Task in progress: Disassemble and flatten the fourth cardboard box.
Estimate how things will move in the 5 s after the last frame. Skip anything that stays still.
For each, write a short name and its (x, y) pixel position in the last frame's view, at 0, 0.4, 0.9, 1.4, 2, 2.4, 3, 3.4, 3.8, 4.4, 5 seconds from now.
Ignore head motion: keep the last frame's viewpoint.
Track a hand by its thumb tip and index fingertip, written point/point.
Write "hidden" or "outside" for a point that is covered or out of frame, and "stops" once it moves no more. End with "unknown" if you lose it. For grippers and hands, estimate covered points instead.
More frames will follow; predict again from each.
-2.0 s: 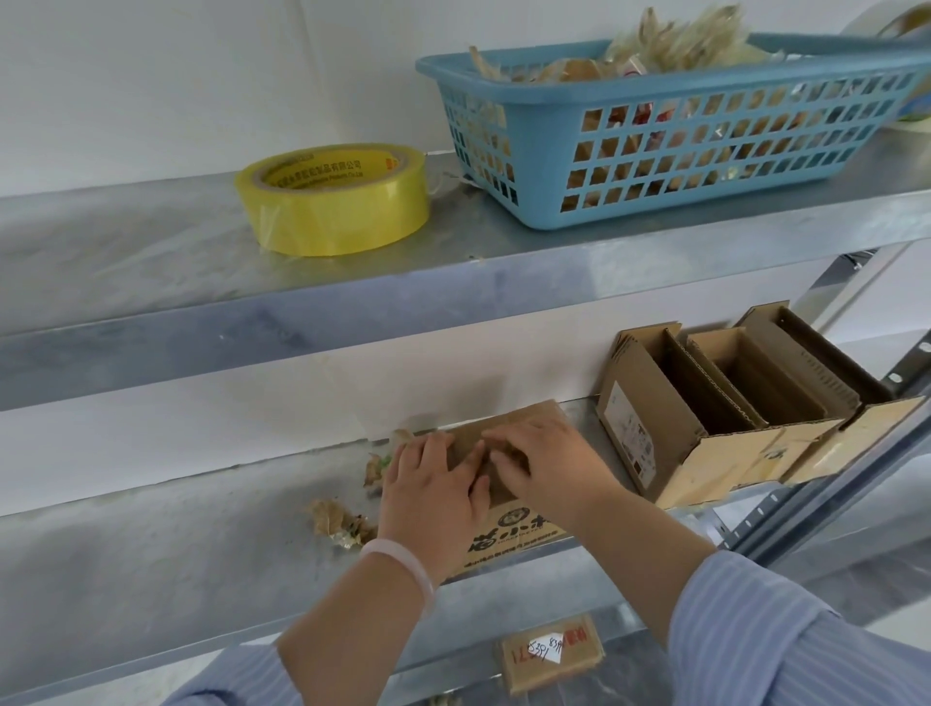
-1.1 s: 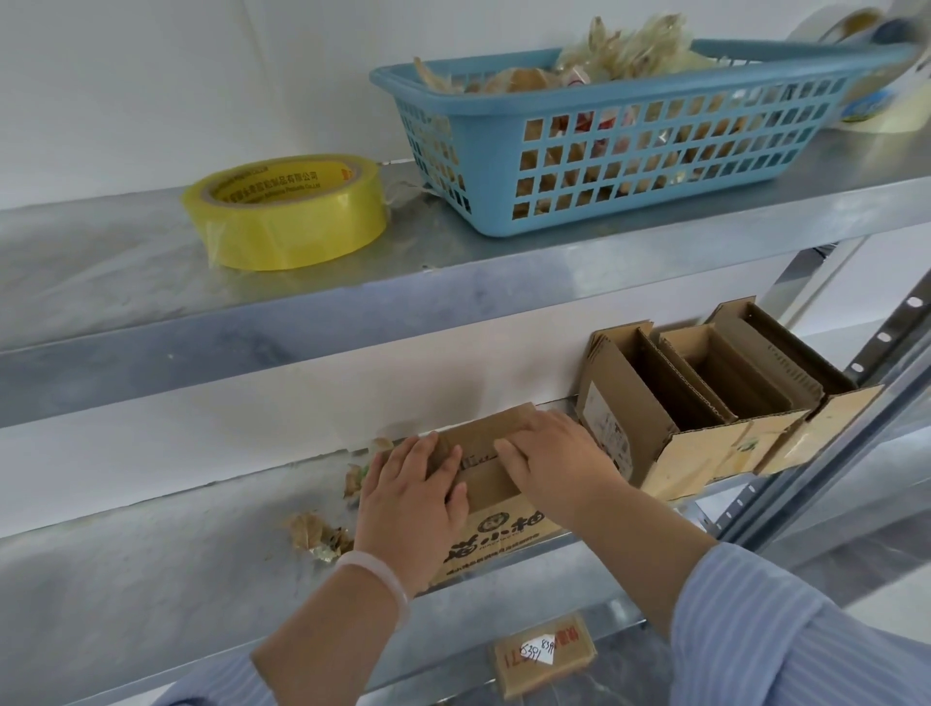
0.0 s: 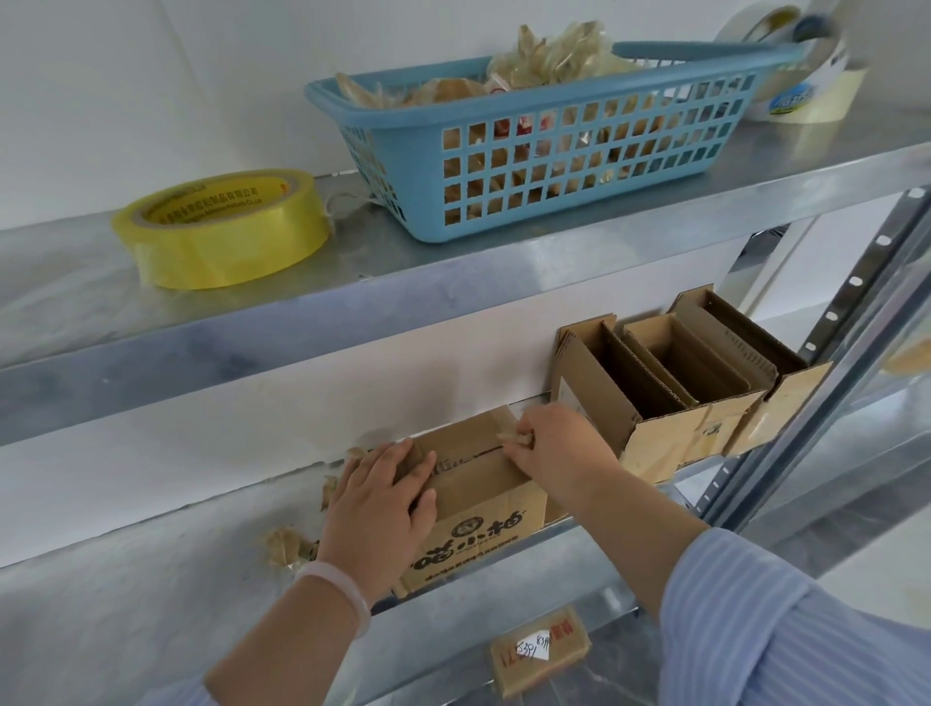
cardboard box with black printed logo: (458, 499) (466, 501) (483, 498) (480, 502) (482, 498) (482, 498) (477, 498) (484, 501) stops
small crumpled piece of tape: (509, 437) (521, 435) (538, 441) (538, 441) (526, 437) (497, 452) (496, 449) (506, 452) (532, 433) (536, 434) (525, 438)
left hand: (432, 486)/(431, 449) (430, 486)/(432, 454) (459, 470)/(445, 432) (455, 469)/(442, 433) (455, 471)/(442, 441) (456, 472)/(442, 443) (453, 476)/(441, 445) (455, 482)/(443, 451) stops
right hand: (504, 442)/(512, 438) (528, 431)/(529, 428) (545, 491)/(546, 484) (551, 484)/(543, 497) (530, 446)/(540, 431) (534, 446)/(525, 441) (542, 420)/(537, 414) (499, 475)/(510, 439) (534, 440)/(527, 410) (547, 440)/(535, 446) (532, 452)/(533, 429)

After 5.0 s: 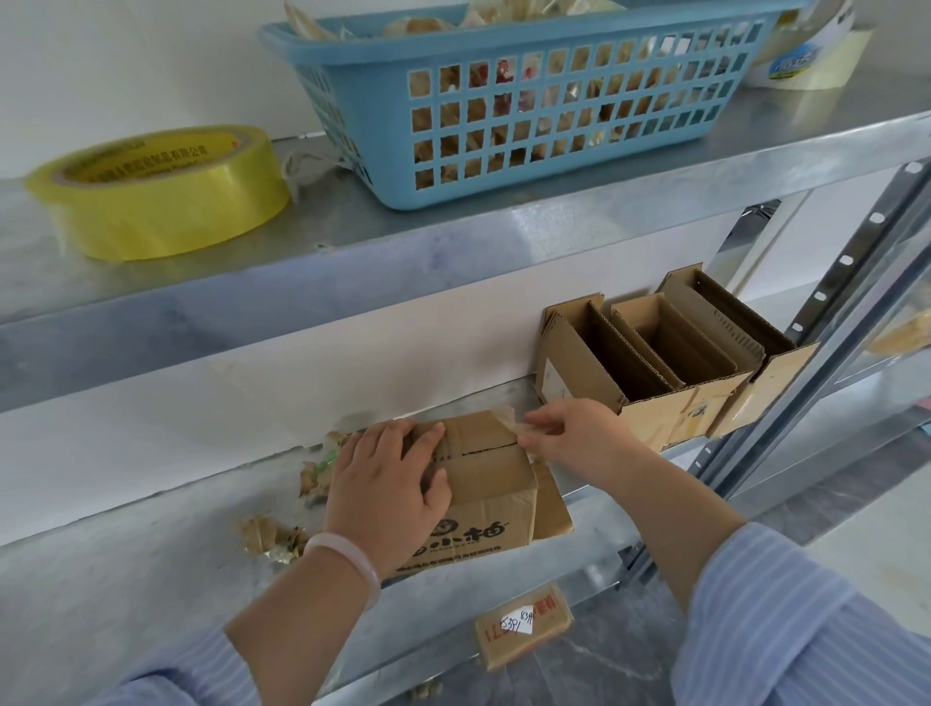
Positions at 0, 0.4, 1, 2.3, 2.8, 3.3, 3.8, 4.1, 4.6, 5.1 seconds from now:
cardboard box with black printed logo: (465, 488) (467, 493) (471, 495) (467, 494) (467, 494) (459, 497) (453, 497) (442, 500) (426, 503) (424, 496)
small crumpled piece of tape: (509, 422) (518, 427) hidden (510, 405) (496, 353) (491, 362) (510, 397) stops
left hand: (435, 470)/(427, 437) (436, 476)/(432, 442) (439, 478)/(436, 441) (437, 479)/(436, 441) (441, 476)/(438, 439) (442, 473)/(440, 429) (431, 459)/(428, 417) (353, 464)/(334, 447) (312, 511)/(327, 507) (418, 519)/(356, 439)
right hand: (516, 436)/(517, 413) (537, 433)/(534, 431) (505, 416)/(523, 409) (513, 408)/(520, 419) (496, 354)/(498, 361) (501, 379)/(501, 367) (499, 369)/(506, 368) (516, 418)/(523, 421) (506, 480)/(502, 446) (436, 518)/(482, 426)

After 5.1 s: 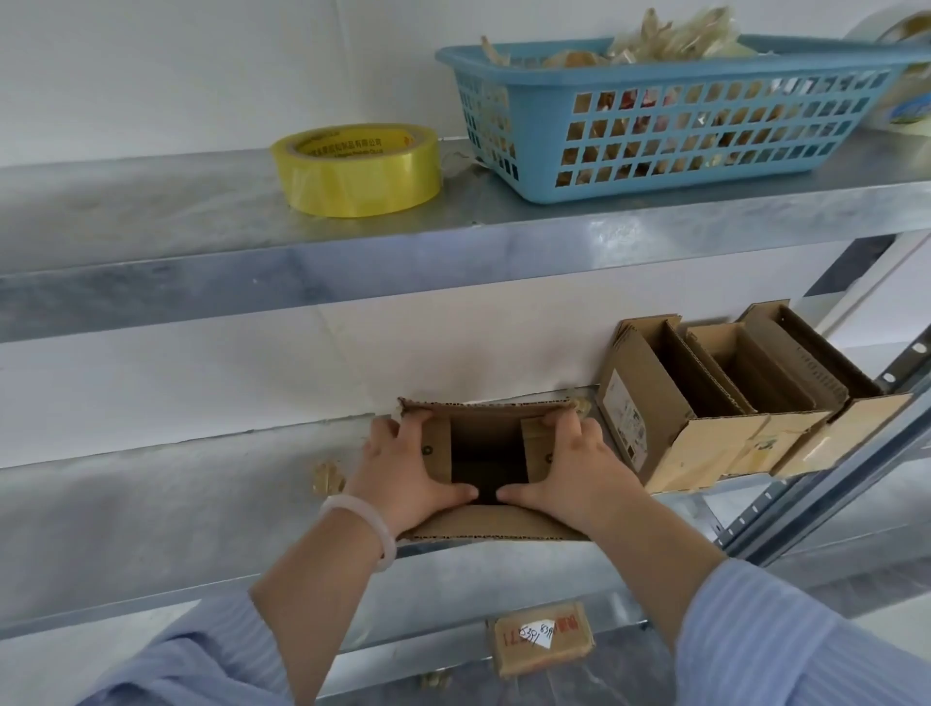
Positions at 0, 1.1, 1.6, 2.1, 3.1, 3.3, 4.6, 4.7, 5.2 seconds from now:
cardboard box with black printed logo: (487, 469) (533, 484) (544, 480) (558, 521) (485, 516) (494, 509) (461, 489) stops
left hand: (482, 486)/(434, 408) (437, 528)/(439, 466) (461, 473)/(445, 392) (484, 500)/(475, 433) (467, 541)/(458, 478) (485, 538)/(474, 477) (449, 482)/(434, 443) (446, 480)/(434, 455) (460, 515)/(437, 460)
right hand: (497, 489)/(548, 417) (607, 506)/(605, 484) (635, 530)/(619, 494) (658, 558)/(635, 532) (566, 524)/(590, 482) (543, 505)/(574, 461) (466, 476)/(477, 430) (468, 471)/(476, 428) (471, 517)/(482, 451)

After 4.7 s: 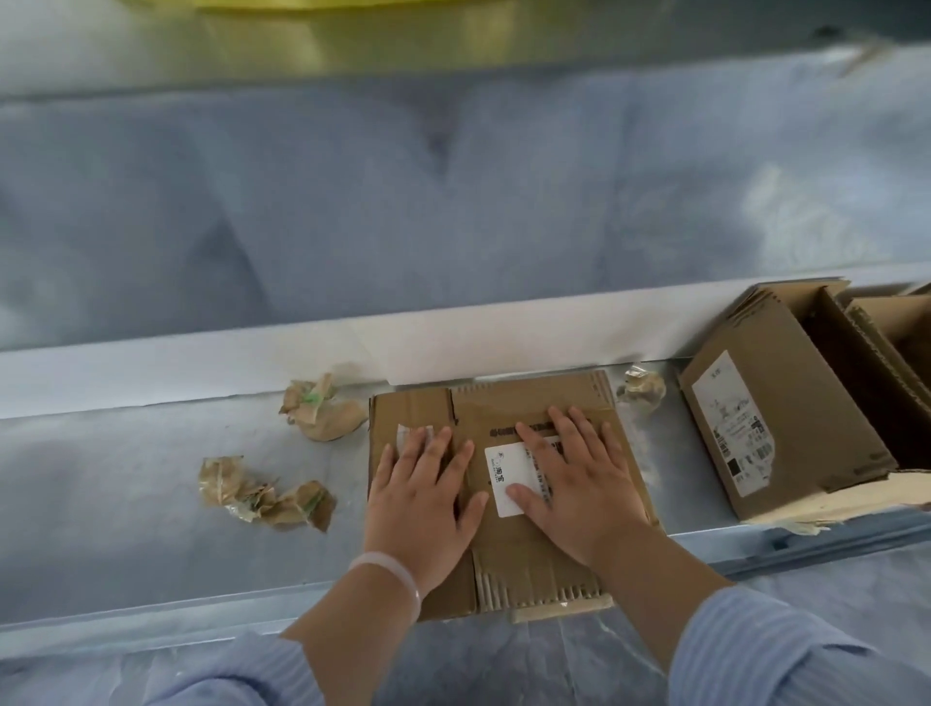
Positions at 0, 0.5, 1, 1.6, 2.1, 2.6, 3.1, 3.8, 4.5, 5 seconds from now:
cardboard box with black printed logo: (502, 495) (501, 504) (501, 473) (505, 477) (498, 472) (499, 476) (502, 475) (513, 497) (433, 594) outside
left hand: (483, 487)/(466, 444) (502, 545)/(471, 458) (499, 485)/(473, 416) (503, 522)/(473, 439) (496, 488)/(476, 401) (482, 473)/(458, 403) (490, 501)/(458, 412) (434, 519)/(417, 474) (349, 569)/(323, 502) outside
right hand: (513, 479)/(523, 414) (515, 545)/(530, 447) (506, 478)/(523, 402) (507, 508)/(522, 421) (506, 451)/(519, 380) (546, 454)/(553, 389) (538, 475)/(553, 393) (597, 525)/(626, 468) (572, 560)/(596, 509) (77, 650)/(83, 592)

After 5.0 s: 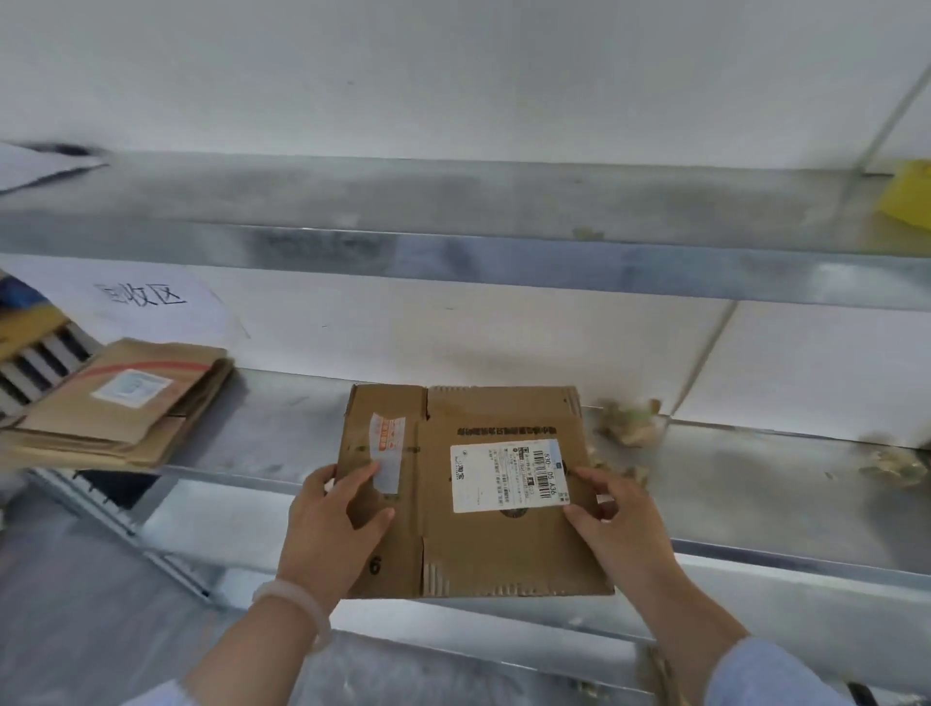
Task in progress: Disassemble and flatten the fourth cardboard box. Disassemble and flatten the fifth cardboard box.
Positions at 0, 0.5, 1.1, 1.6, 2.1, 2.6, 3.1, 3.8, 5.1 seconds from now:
cardboard box with black printed logo: (468, 491) (235, 446) (97, 402) (83, 393) (62, 387) (23, 380) hidden hidden hidden
left hand: (386, 506)/(371, 463) (183, 472)/(154, 435) (55, 419)/(44, 392) (73, 406)/(83, 382) (67, 400)/(79, 372) (164, 407)/(189, 366) (486, 555)/(524, 492) outside outside
right hand: (562, 504)/(572, 470) (335, 457)/(345, 421) (191, 423)/(210, 389) (168, 416)/(204, 388) (153, 415)/(187, 384) (187, 429)/(236, 388) (500, 619)/(588, 559) outside outside

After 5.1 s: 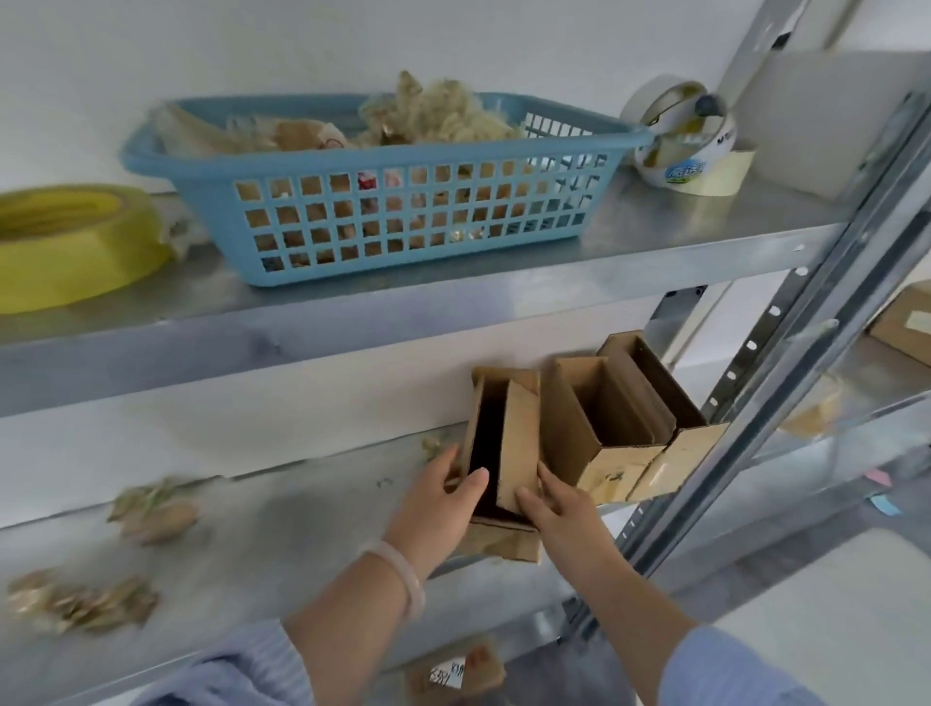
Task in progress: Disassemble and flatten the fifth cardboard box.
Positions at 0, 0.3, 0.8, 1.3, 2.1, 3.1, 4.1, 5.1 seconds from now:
plain cardboard box with white label: (502, 459) (441, 474) (384, 484) (323, 498) (334, 495) (347, 501) (350, 527) (349, 527)
left hand: (488, 465)/(460, 438) (475, 515)/(414, 451) (333, 493)/(310, 459) (255, 491)/(274, 467) (264, 524)/(271, 500) (241, 489)/(243, 500) (271, 491)/(284, 494) (270, 527)/(253, 515)
right hand: (518, 484)/(535, 461) (476, 515)/(456, 489) (425, 496)/(451, 443) (346, 507)/(340, 448) (350, 481)/(350, 423) (311, 534)/(307, 465) (307, 552)/(302, 518) (306, 547)/(304, 515)

